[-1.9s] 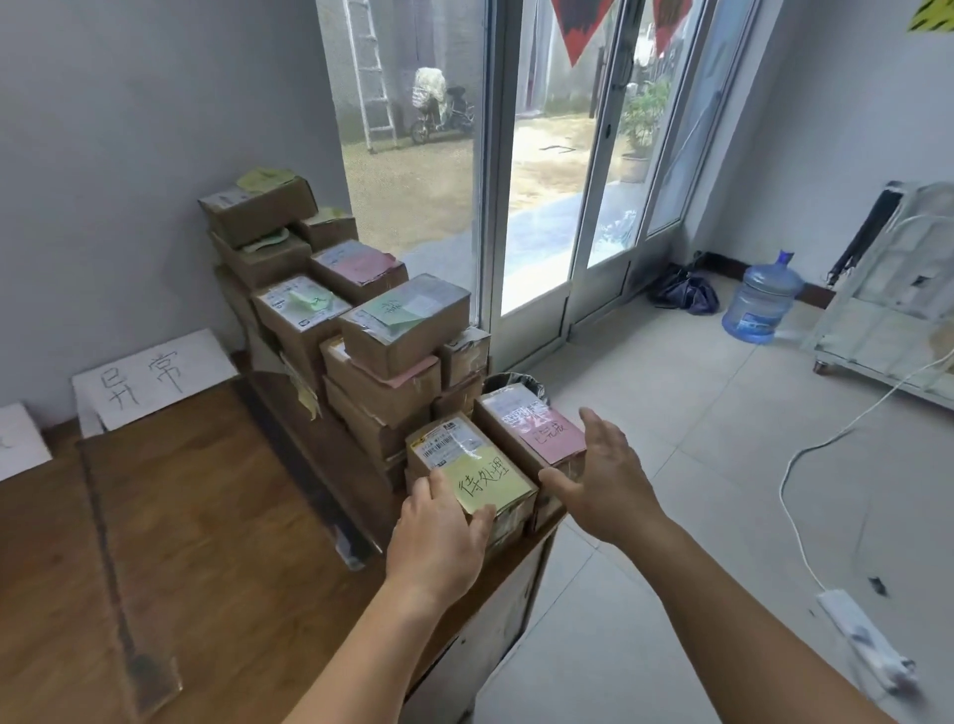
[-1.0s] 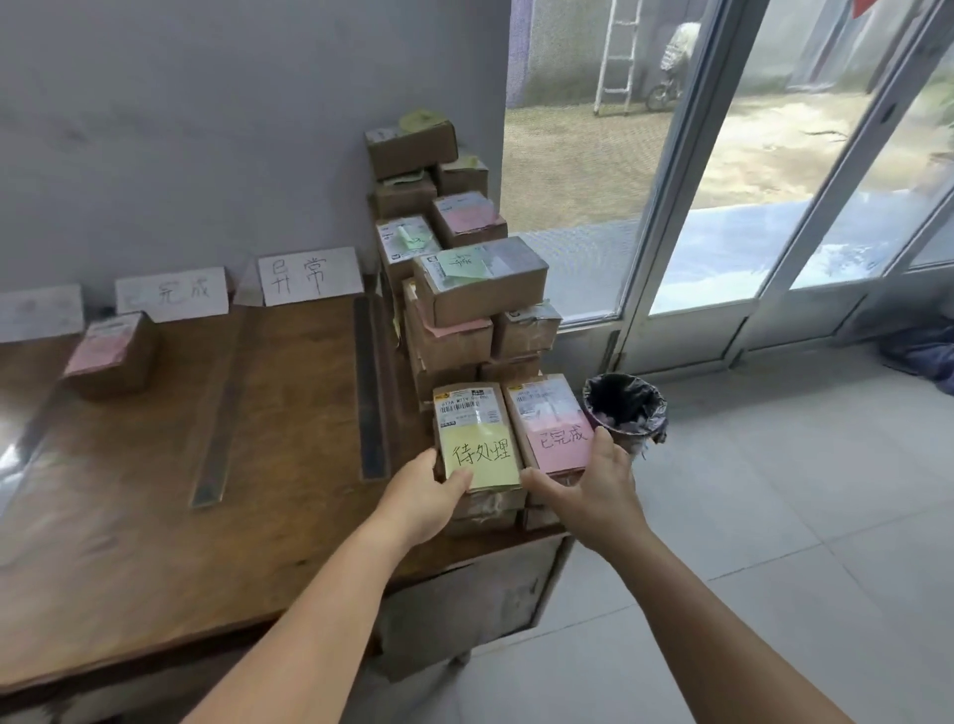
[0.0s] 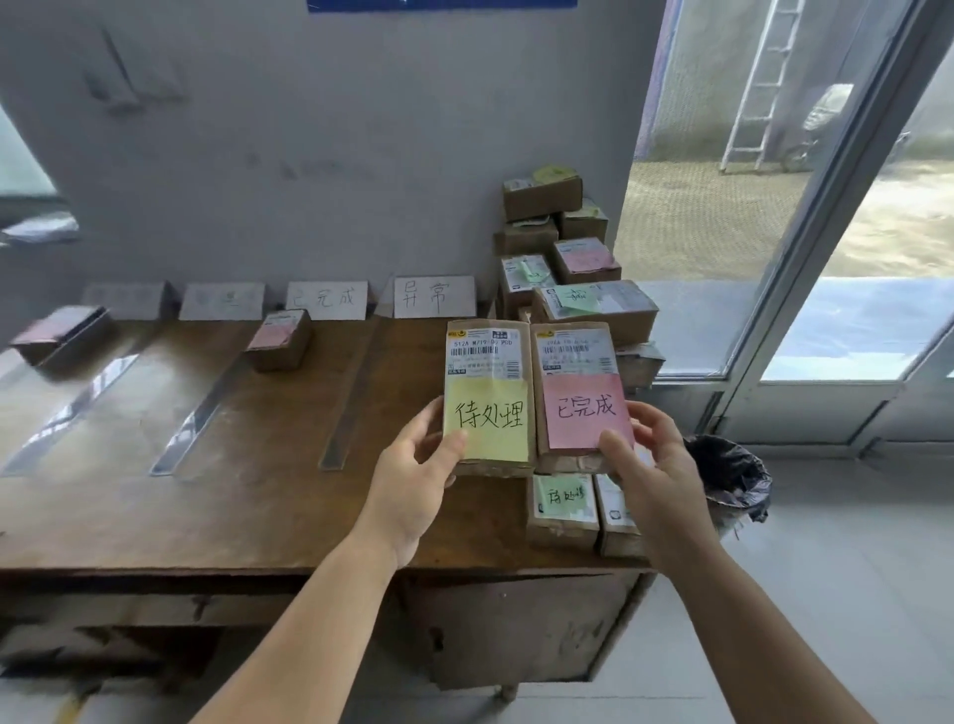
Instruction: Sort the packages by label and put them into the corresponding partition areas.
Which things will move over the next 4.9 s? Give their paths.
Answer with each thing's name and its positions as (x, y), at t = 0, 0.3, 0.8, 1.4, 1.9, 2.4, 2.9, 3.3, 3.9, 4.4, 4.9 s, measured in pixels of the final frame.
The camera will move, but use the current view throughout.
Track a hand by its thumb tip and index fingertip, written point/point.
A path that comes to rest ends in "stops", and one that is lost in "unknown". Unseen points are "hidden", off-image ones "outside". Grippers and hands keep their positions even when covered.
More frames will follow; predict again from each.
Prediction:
cardboard box with yellow 待处理 note: (489, 397) (383, 373) (207, 343) (176, 300) (221, 282) (239, 281) (214, 279) (148, 265) (32, 295) (77, 339) (91, 328)
cardboard box with pink 已完成 note: (581, 396) (471, 366) (286, 338) (276, 320) (321, 332) (330, 333) stops
left hand: (466, 428)/(451, 395) (348, 400)/(343, 370) (162, 367)/(173, 336) (139, 311)/(144, 290) (193, 293)/(197, 272) (210, 292)/(210, 273) (182, 290)/(182, 272) (117, 280)/(113, 263) outside/(9, 302) (44, 347)/(47, 352) (38, 352)/(55, 322)
right hand: (602, 432)/(614, 404) (496, 390)/(503, 366) (294, 351)/(316, 332) (279, 325)/(304, 308) (332, 333)/(343, 321) (337, 345)/(352, 334) (223, 275)/(247, 263) (148, 276)/(168, 257) (5, 310)/(15, 284) (52, 359)/(64, 346) (75, 344)/(86, 331)

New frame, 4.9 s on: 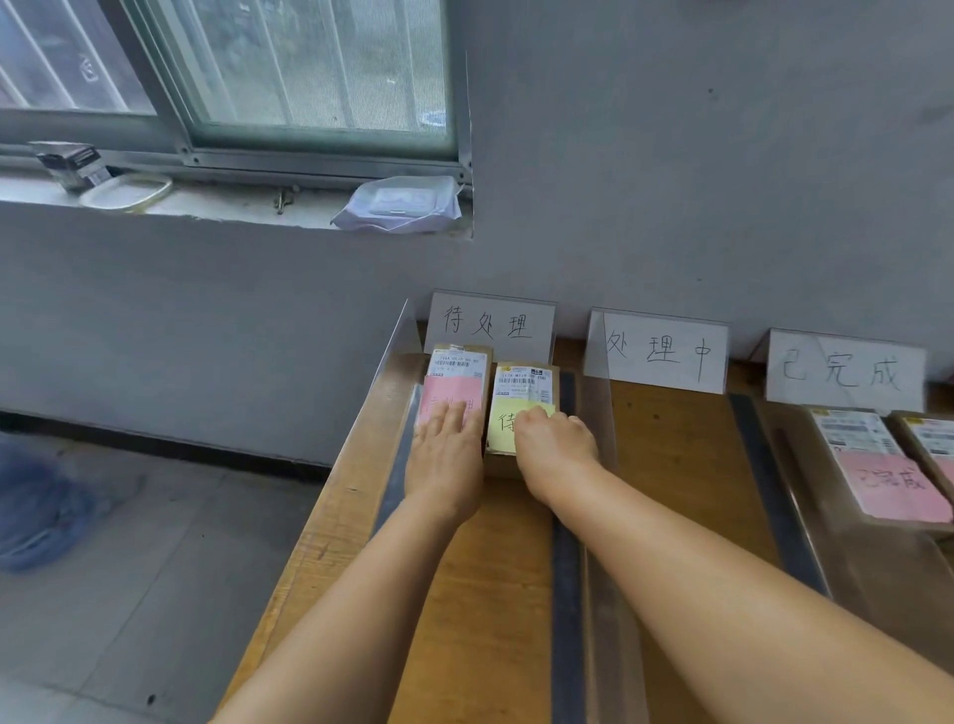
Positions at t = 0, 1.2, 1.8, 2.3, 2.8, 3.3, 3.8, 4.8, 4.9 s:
left hand: (465, 453)/(476, 396) (705, 508)/(697, 405) outside unknown
right hand: (528, 451)/(524, 417) (737, 518)/(782, 426) outside unknown

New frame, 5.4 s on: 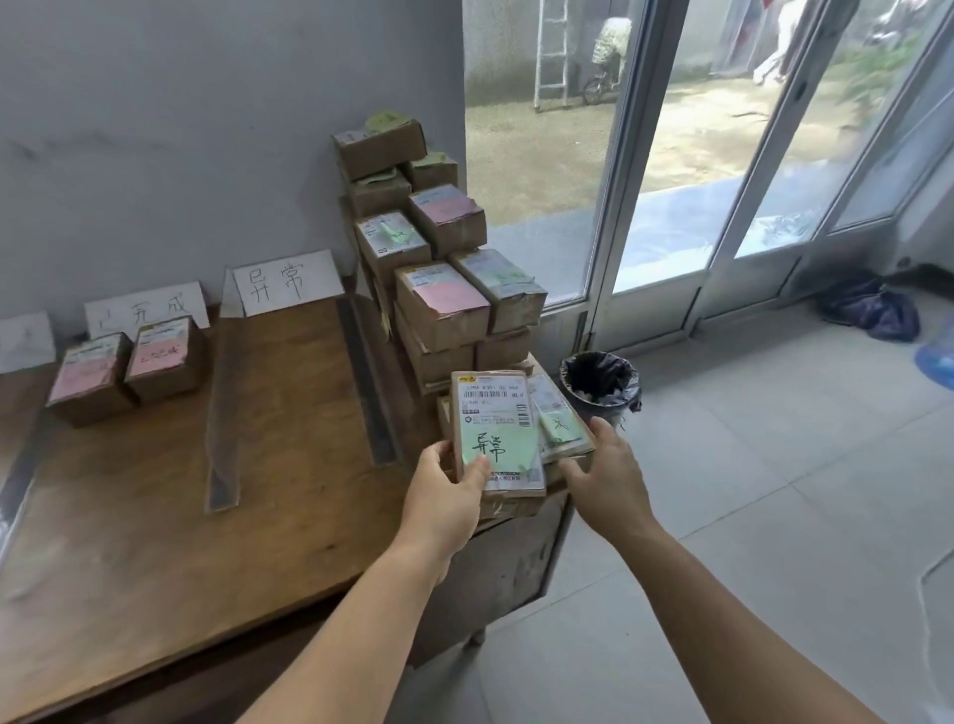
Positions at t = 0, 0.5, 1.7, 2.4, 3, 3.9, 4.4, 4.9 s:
cardboard box with green 异常 note: (496, 437) (493, 439) (490, 438) (421, 385) (61, 427) outside outside outside
cardboard box with green 已完成 note: (556, 418) (543, 421) (557, 423) (507, 343) (197, 362) (20, 402) (71, 444) (54, 440)
left hand: (481, 454)/(453, 438) (483, 452)/(453, 450) (481, 451)/(450, 445) (410, 408)/(377, 404) (38, 461)/(9, 451) outside outside outside
right hand: (564, 459)/(585, 418) (542, 464)/(547, 420) (552, 471)/(545, 436) (502, 412)/(493, 369) (169, 454)/(168, 404) outside (22, 492)/(40, 461) (7, 468)/(38, 433)

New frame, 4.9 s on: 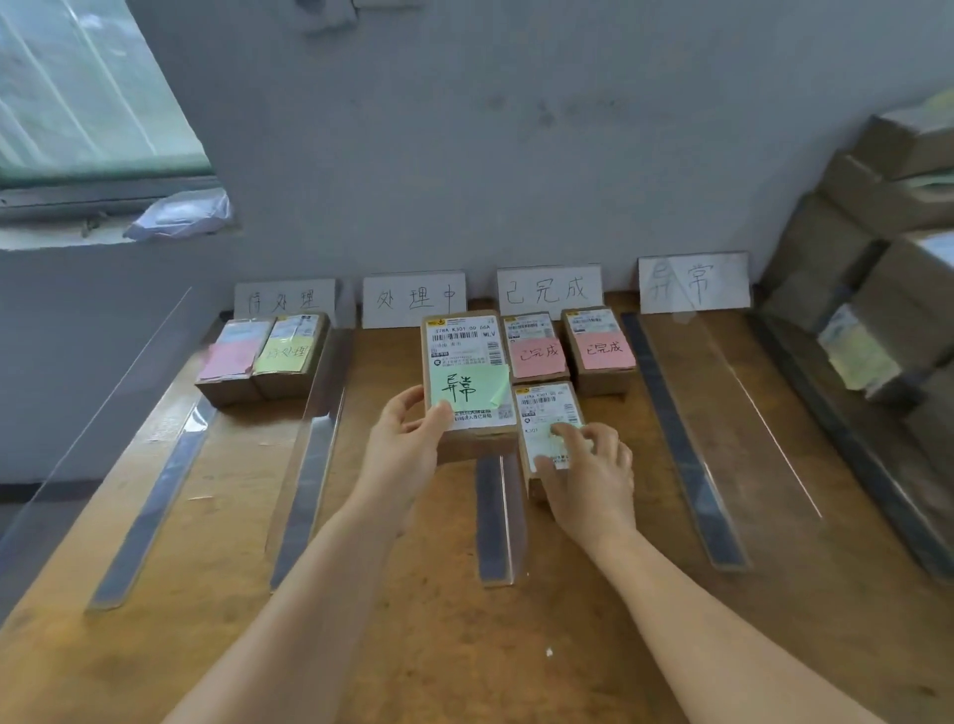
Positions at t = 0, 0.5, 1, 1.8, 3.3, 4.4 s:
cardboard box with green 异常 note: (470, 379) (633, 297) (775, 259) (730, 329) (734, 343) (734, 343)
left hand: (446, 400)/(428, 386) (609, 328)/(585, 310) (768, 280)/(738, 256) (740, 395)/(725, 341) outside outside
right hand: (541, 457)/(556, 423) (654, 339)/(678, 298) (802, 283)/(812, 255) (753, 348)/(744, 331) outside outside

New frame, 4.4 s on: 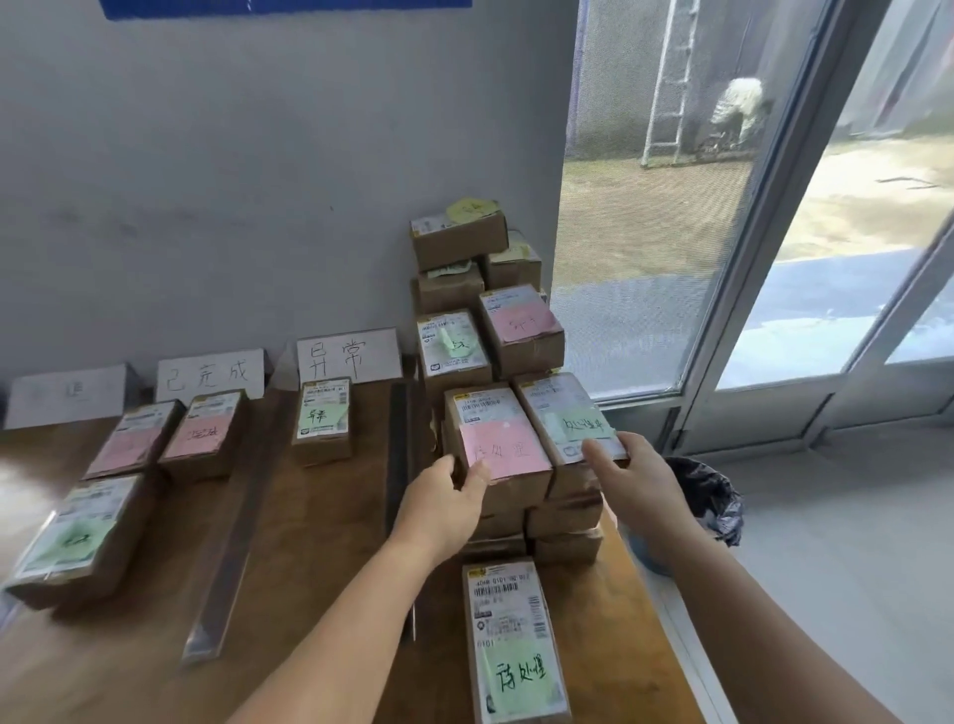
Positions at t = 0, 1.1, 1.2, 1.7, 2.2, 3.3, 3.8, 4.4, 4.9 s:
cardboard box with pink 待处理 note: (496, 443) (328, 429) (274, 437) outside outside outside outside outside outside
cardboard box with green 处理中 note: (569, 427) (414, 397) (360, 404) outside outside outside outside outside outside
left hand: (484, 456)/(451, 445) (291, 486)/(279, 451) (219, 502)/(220, 461) outside outside outside outside outside outside
right hand: (586, 440)/(599, 439) (455, 429)/(469, 412) (405, 433)/(421, 414) (64, 522)/(94, 496) outside outside outside/(3, 463) outside outside

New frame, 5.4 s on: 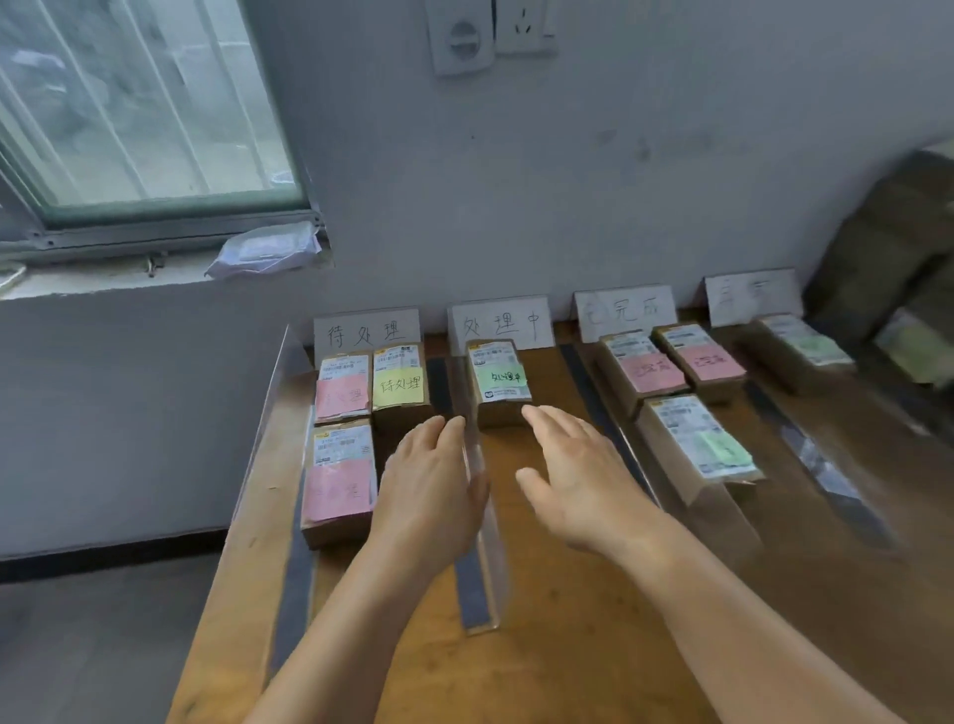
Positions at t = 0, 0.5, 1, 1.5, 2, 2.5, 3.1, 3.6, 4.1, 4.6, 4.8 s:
left hand: (487, 460)/(459, 396) (885, 563)/(829, 471) outside outside outside outside outside outside outside outside outside
right hand: (515, 456)/(522, 390) (906, 559)/(907, 469) outside outside outside outside outside outside outside outside outside

